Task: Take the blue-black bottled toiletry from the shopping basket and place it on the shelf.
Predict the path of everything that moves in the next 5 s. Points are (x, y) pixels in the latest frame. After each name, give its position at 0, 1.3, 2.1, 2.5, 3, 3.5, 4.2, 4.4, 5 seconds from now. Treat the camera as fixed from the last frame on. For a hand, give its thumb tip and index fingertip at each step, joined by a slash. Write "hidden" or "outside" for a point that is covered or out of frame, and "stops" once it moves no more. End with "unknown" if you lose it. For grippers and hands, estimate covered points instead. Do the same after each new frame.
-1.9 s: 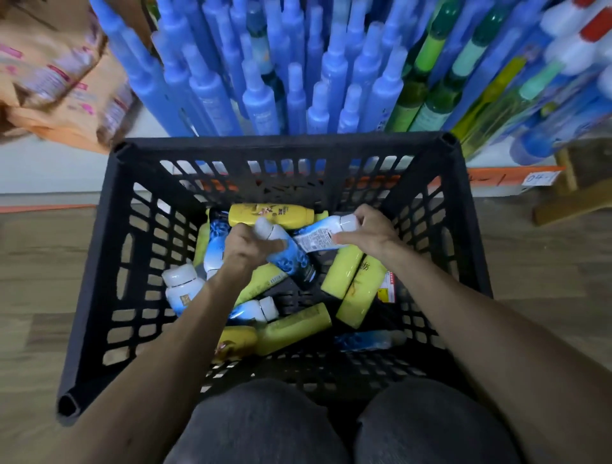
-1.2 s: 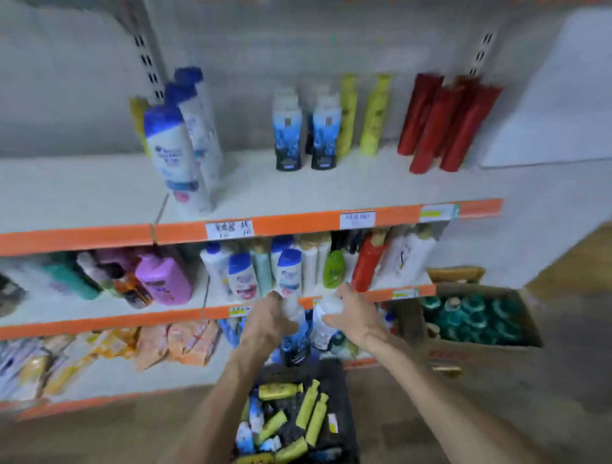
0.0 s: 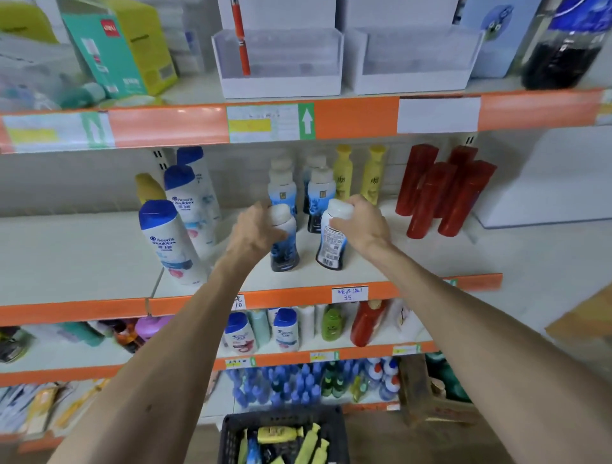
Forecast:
blue-black bottle with white cap: (283, 239) (282, 225) (284, 219) (283, 220) stops
blue-black bottle with white cap: (334, 235) (333, 226) (325, 220) stops
left hand: (286, 233)/(273, 209) (287, 221)/(278, 201) (288, 215)/(283, 196) (287, 219)/(282, 201) (287, 217)/(281, 197) (275, 229)/(253, 199) (256, 303)/(259, 264) (234, 343)/(238, 310) (263, 450)/(271, 441)
right hand: (334, 219)/(345, 205) (324, 220)/(332, 193) (315, 215)/(324, 197) (315, 213)/(327, 196) (317, 212)/(326, 195) (323, 211)/(341, 193) (325, 282)/(323, 264) (311, 330)/(312, 310) (310, 440)/(311, 434)

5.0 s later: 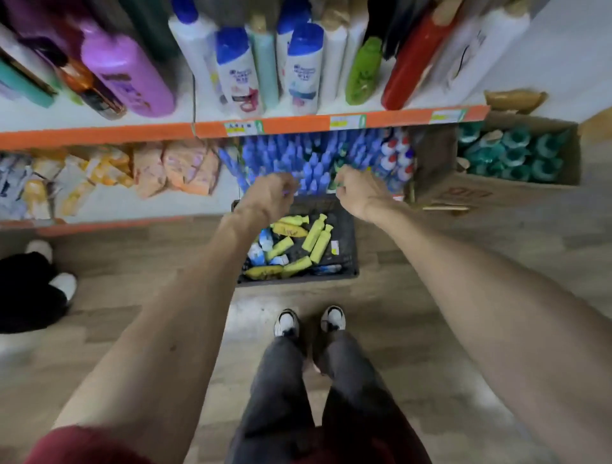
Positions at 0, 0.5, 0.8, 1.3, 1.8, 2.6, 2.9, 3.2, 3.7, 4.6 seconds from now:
blue-black bottle with white cap: (255, 255) (255, 255) (255, 255) (264, 258) (267, 255) (279, 240) (302, 166) outside hidden outside
blue-black bottle with white cap: (266, 239) (266, 239) (266, 239) (266, 239) (270, 234) (315, 241) (355, 176) outside outside outside
left hand: (289, 189)/(297, 185) (273, 247)/(277, 241) (267, 251)/(266, 238) (270, 251)/(264, 236) (272, 253)/(266, 246) (295, 225)/(284, 224) (298, 130)/(299, 138) outside unknown
right hand: (342, 183)/(342, 181) (319, 235)/(318, 231) (311, 239)/(310, 235) (310, 250)/(311, 245) (274, 243)/(278, 245) (319, 236)/(328, 235) (369, 161)/(374, 151) outside unknown

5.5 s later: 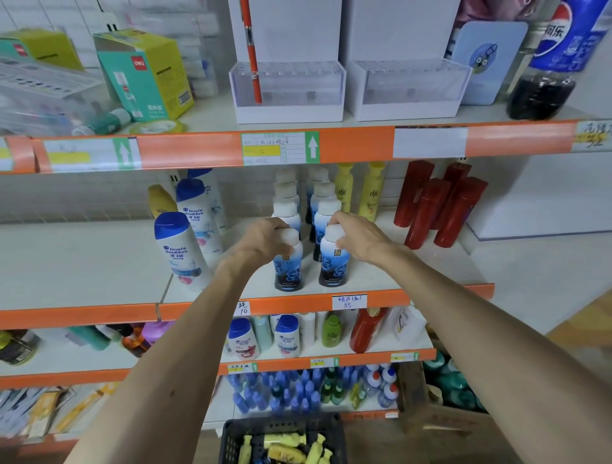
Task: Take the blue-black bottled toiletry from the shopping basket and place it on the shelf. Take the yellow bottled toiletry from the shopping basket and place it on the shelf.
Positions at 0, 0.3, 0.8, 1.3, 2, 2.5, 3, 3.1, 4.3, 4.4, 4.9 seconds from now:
left hand: (290, 251)/(286, 229) (289, 248)/(285, 228) (289, 254)/(283, 225) (268, 269)/(251, 236) (267, 446)/(263, 407) (242, 416)/(247, 375) outside/(258, 451) outside outside outside outside
right hand: (344, 238)/(333, 222) (339, 238)/(330, 224) (340, 238)/(331, 213) (330, 253)/(336, 231) (354, 412)/(355, 375) (310, 388)/(314, 370) (299, 446)/(302, 435) (304, 456)/(305, 445) outside outside outside

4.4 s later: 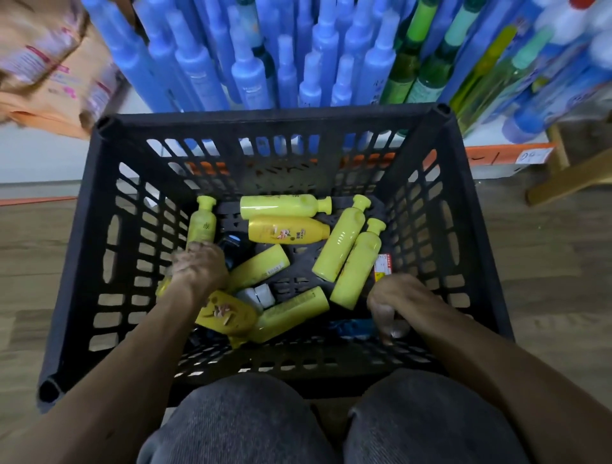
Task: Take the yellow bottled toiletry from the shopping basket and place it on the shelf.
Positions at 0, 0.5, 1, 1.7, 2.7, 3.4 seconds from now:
blue-black bottle with white cap: (229, 251) (234, 226) hidden hidden hidden hidden
blue-black bottle with white cap: (363, 328) (374, 263) hidden hidden hidden hidden
left hand: (224, 274)/(200, 251) (251, 231)/(192, 216) unknown
right hand: (382, 333)/(397, 324) (405, 258)/(400, 249) unknown

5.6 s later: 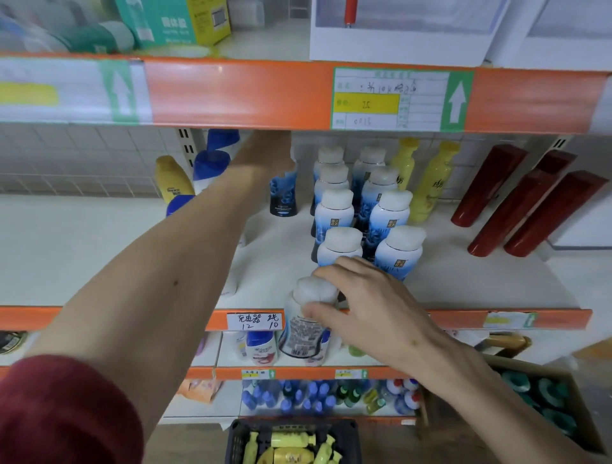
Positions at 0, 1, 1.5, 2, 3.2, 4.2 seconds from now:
blue-black bottle with white cap: (283, 189) (271, 174) stops
blue-black bottle with white cap: (306, 320) (286, 287) (276, 230) (276, 207) (279, 214) (282, 203)
left hand: (294, 165)/(287, 134) (235, 320)/(247, 300) (196, 440)/(202, 425) (233, 427)/(238, 432) (251, 295)/(263, 265) (284, 302)/(274, 262)
right hand: (301, 303)/(305, 275) (276, 254)/(304, 256) (272, 199)/(286, 191) (276, 181)/(283, 176) (270, 191)/(288, 183) (279, 182)/(287, 170)

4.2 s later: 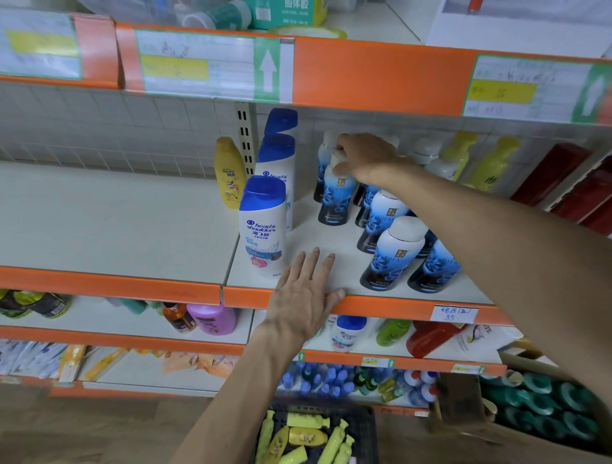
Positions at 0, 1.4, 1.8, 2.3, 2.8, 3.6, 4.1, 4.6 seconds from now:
left hand: (343, 286)/(331, 247) (333, 340)/(318, 294) outside/(378, 458) outside outside unknown
right hand: (337, 169)/(346, 158) (379, 241)/(383, 208) outside/(445, 430) outside outside (330, 458)/(333, 446) (323, 446)/(340, 442) outside/(331, 459)

